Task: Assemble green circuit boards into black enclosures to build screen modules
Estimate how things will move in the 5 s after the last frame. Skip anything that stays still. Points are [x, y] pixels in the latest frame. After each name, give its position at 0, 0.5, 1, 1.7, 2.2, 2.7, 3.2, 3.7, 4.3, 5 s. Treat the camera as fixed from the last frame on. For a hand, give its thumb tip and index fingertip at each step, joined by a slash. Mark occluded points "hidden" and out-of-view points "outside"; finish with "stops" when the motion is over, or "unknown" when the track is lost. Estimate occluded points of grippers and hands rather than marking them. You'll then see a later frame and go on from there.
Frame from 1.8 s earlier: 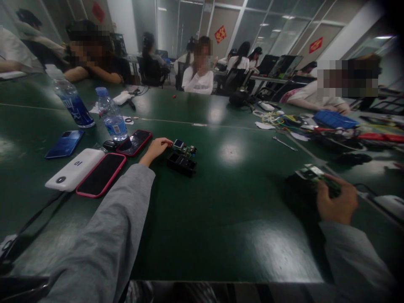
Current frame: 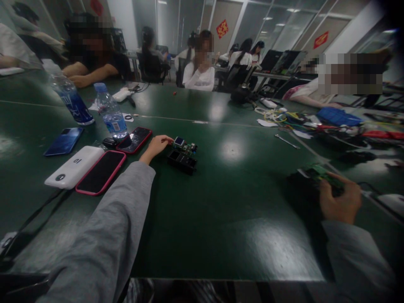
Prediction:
green circuit board with small screen: [323, 176] [322, 176] [322, 176] [323, 176] [323, 176] [322, 176] [323, 176] [323, 176] [323, 176] [286, 171]

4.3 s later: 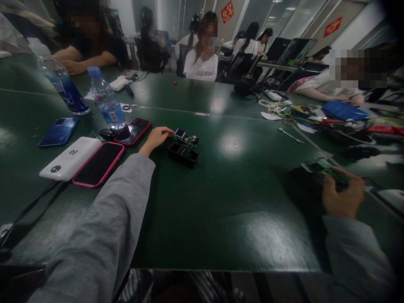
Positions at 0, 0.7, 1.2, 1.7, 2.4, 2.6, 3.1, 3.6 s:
green circuit board with small screen: [327, 171] [290, 165] [264, 161] [208, 148] stops
black plastic enclosure: [311, 183] [311, 183] [311, 183] [311, 183] [298, 179] [295, 178] [290, 175] [259, 186]

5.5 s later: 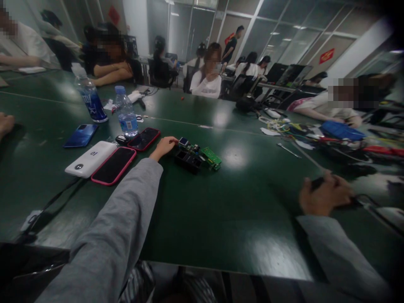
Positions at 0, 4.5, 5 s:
green circuit board with small screen: [211, 157] [328, 182] [328, 183]

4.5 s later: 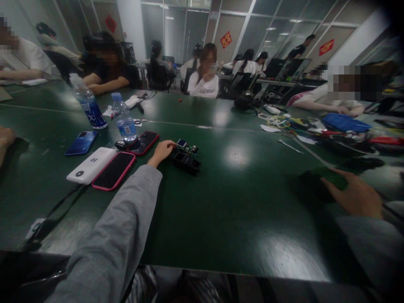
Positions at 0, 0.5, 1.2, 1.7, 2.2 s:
green circuit board with small screen: [331, 178] [332, 179] [288, 167] [208, 151] [216, 145]
black plastic enclosure: [322, 185] [322, 186] [283, 171] [206, 154] [215, 149]
right hand: [321, 181]/[332, 171] [325, 183]/[335, 173] [286, 166]/[291, 162] [210, 156]/[208, 147] [221, 152]/[223, 145]

